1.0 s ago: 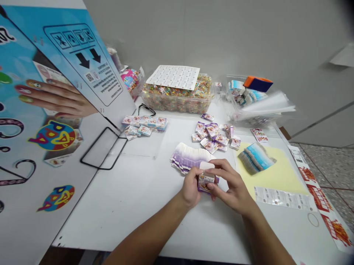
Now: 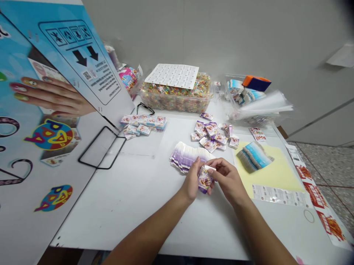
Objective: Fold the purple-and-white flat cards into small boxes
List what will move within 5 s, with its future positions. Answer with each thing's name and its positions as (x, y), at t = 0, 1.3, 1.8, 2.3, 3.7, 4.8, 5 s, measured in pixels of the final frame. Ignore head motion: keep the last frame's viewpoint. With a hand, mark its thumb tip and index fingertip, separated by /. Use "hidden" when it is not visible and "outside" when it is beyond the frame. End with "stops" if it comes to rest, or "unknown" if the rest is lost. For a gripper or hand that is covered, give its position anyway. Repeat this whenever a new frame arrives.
purple-and-white card box: (205, 179) (204, 179) (211, 138) stops
purple-and-white card box: hidden hidden (212, 172) (214, 171) (210, 184) (214, 183) (210, 178)
right hand: (209, 170)/(210, 169) (204, 174)/(198, 166) (225, 157)/(223, 149) (212, 181)/(212, 162) (214, 203)/(216, 183) (211, 181)/(210, 183) (207, 178)/(208, 170)

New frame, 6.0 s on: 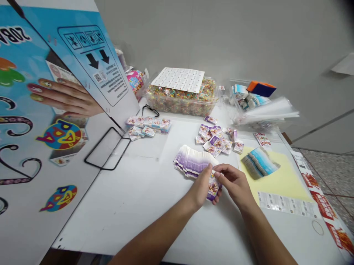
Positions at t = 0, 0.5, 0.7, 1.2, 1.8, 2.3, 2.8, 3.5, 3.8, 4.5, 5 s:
purple-and-white card box: (213, 186) (212, 187) (211, 186) (209, 184) (214, 183) (213, 182) (222, 155) (226, 160) stops
purple-and-white card box: hidden hidden hidden hidden hidden hidden (219, 180) (218, 177) (218, 175) (220, 173) (217, 184)
left hand: (212, 162)/(222, 184) (211, 162)/(221, 177) (210, 161)/(220, 181) (210, 160)/(212, 171) (211, 162)/(214, 172) (210, 162)/(213, 169) (218, 168)/(213, 167) (221, 170)/(217, 171) (221, 170)/(217, 172) (216, 162)/(219, 174) (223, 182)/(221, 184)
right hand: (215, 173)/(214, 172) (215, 173)/(214, 177) (215, 176)/(210, 180) (213, 176)/(206, 168) (215, 174)/(212, 170) (212, 175)/(214, 174) (233, 158)/(232, 155) (217, 184)/(215, 164) (216, 183)/(217, 167) (214, 189)/(222, 166) (213, 211)/(216, 177)

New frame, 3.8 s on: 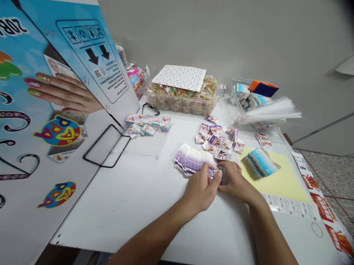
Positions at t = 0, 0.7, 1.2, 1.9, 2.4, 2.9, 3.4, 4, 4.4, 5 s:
purple-and-white card box: (218, 175) (220, 173) (217, 184) (216, 193) (216, 188) (220, 186) (212, 179) (213, 185) (210, 183) (214, 181)
left hand: (221, 170)/(217, 172) (216, 162)/(219, 174) (223, 182)/(221, 184) (234, 194)/(231, 191) (229, 177)/(232, 176) (224, 173)/(225, 181) (209, 169)/(217, 167) (213, 168)/(213, 176) (209, 162)/(213, 161) (214, 166)/(218, 177)
right hand: (215, 182)/(216, 167) (213, 189)/(222, 166) (212, 211)/(216, 177) (227, 202)/(225, 191) (223, 189)/(221, 189) (222, 177)/(222, 182) (219, 179)/(217, 173) (216, 178)/(216, 181) (216, 177)/(210, 173) (215, 174)/(215, 171)

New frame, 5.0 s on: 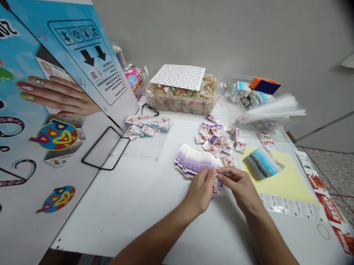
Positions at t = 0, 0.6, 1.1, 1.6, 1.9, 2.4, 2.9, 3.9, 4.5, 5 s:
purple-and-white card box: (215, 183) (211, 184) (212, 159) (212, 150) stops
purple-and-white card box: hidden hidden (217, 178) (217, 179) (218, 176) (219, 176) (215, 167) (215, 176) (218, 176) (222, 183)
left hand: (214, 168)/(219, 179) (208, 171)/(211, 177) (201, 159)/(205, 163) (202, 160)/(208, 155) (197, 160)/(197, 152) (204, 162)/(205, 162) (213, 166)/(219, 172) (210, 162)/(224, 166) (219, 167)/(219, 185) (221, 172)/(226, 187)
right hand: (216, 175)/(215, 173) (211, 181)/(208, 174) (242, 159)/(238, 153) (218, 178)/(217, 169) (218, 183)/(216, 168) (221, 186)/(216, 169) (226, 175)/(221, 171) (217, 179)/(216, 164) (224, 182)/(219, 182) (217, 194)/(217, 197)

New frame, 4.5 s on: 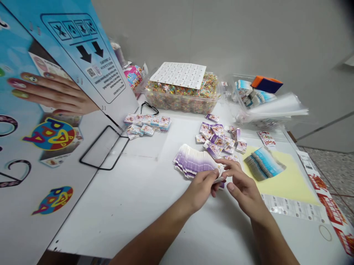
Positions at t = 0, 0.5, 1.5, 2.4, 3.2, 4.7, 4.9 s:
purple-and-white card box: (220, 177) (224, 185) (211, 189) (212, 194) (214, 193) (215, 197) (214, 198)
left hand: (221, 168)/(220, 186) (223, 173)/(227, 188) (212, 179)/(220, 188) (212, 165)/(225, 178) (217, 168)/(221, 181) (216, 166)/(225, 182) (216, 167)/(225, 184)
right hand: (226, 183)/(220, 183) (218, 195)/(218, 199) (221, 186)/(216, 178) (219, 181)/(220, 186) (219, 178)/(220, 181) (217, 188)/(227, 198) (216, 189)/(227, 197)

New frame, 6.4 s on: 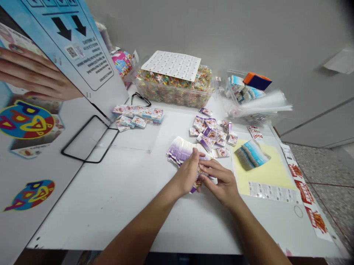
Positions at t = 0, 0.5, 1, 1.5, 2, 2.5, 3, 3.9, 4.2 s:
purple-and-white card box: (199, 177) (191, 147) (185, 126) stops
purple-and-white card box: hidden (210, 169) (208, 167) (192, 180) (196, 180) (201, 179) (207, 166) (205, 166) (215, 175)
fanned stack of purple-and-white flat cards: (186, 155) (186, 155) (192, 156) (176, 170) (173, 167) stops
left hand: (195, 148)/(207, 156) (190, 143)/(193, 151) (200, 158)/(190, 143) (190, 160)/(175, 150) (238, 192)/(229, 188) outside/(240, 256) (246, 222)/(231, 226) (251, 245)/(233, 244) (217, 187)/(215, 196)
right hand: (201, 176)/(198, 169) (234, 149)/(235, 145) (204, 177)/(204, 159) (186, 195)/(185, 168) (206, 161)/(205, 153) (192, 193)/(192, 163) (200, 176)/(207, 157) (197, 173)/(208, 156) (202, 178)/(214, 164)

